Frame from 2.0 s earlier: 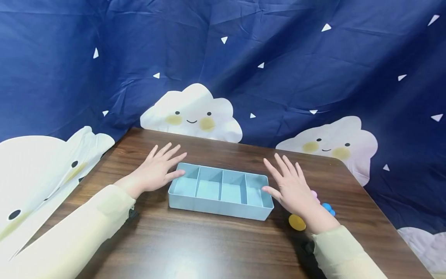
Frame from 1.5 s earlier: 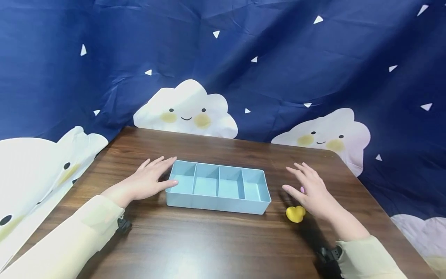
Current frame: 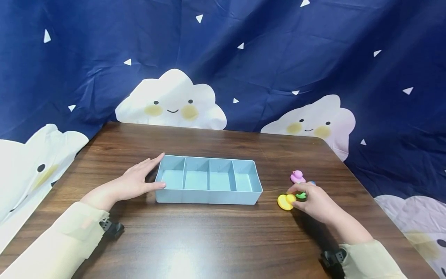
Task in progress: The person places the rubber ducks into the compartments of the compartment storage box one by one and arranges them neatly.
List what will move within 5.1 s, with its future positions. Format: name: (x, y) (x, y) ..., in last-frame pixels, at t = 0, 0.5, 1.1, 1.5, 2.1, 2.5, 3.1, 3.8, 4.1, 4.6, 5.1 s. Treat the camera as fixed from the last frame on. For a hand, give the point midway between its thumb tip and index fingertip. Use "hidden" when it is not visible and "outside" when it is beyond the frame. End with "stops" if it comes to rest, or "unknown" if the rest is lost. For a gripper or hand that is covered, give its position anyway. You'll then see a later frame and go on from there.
yellow rubber duck: (286, 201) (286, 201) (285, 201) (286, 201) (286, 194) (286, 187) (274, 174) (232, 163) (213, 161) (201, 159) (191, 160)
right hand: (293, 199) (294, 200) (292, 201) (294, 202) (294, 195) (294, 189) (283, 176) (242, 164) (224, 162) (212, 161) (201, 161)

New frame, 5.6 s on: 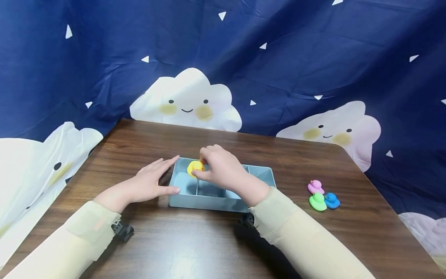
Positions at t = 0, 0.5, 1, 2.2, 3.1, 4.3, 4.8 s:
yellow rubber duck: (195, 169) (188, 171) (185, 175) (184, 181) stops
right hand: (204, 170) (196, 172) (192, 176) (191, 180) (192, 181) (193, 172) (270, 144)

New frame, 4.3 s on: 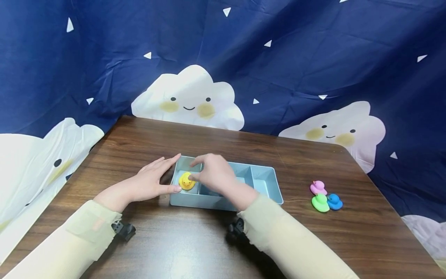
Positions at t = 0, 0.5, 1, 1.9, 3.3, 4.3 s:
blue rubber duck: (334, 202) (334, 202) (334, 202) (334, 202) (327, 184) (293, 170)
right hand: (195, 171) (275, 144) (339, 179) (338, 200) (334, 182) (298, 168)

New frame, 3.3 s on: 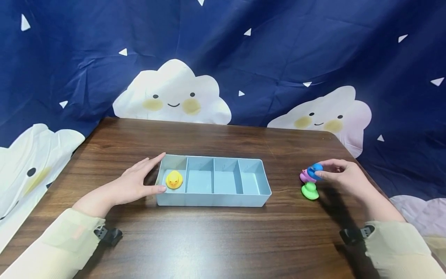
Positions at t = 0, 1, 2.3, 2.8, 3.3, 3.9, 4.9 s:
blue rubber duck: (314, 171) (279, 161) (241, 163) (227, 165) (213, 169) (206, 169) (200, 171)
right hand: (322, 169) (285, 158) (245, 162) (231, 163) (218, 167) (211, 168) (207, 170)

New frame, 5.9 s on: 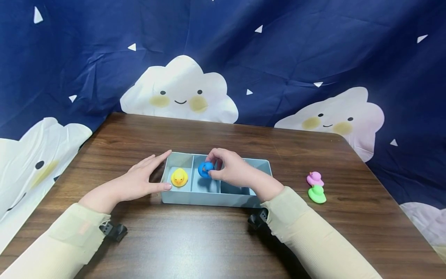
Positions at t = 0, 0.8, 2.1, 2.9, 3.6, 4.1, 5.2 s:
right hand: (213, 170) (210, 169) (211, 174) (210, 178) stops

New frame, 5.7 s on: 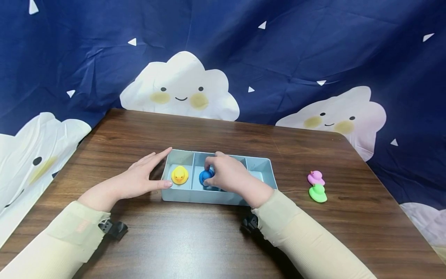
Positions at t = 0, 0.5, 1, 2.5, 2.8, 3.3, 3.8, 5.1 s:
green rubber duck: (318, 193) (318, 193) (318, 193) (317, 193) (317, 194) (318, 193) (317, 188) (269, 169)
right hand: (210, 177) (209, 177) (233, 165) (325, 190) (325, 190) (323, 191) (323, 185) (275, 168)

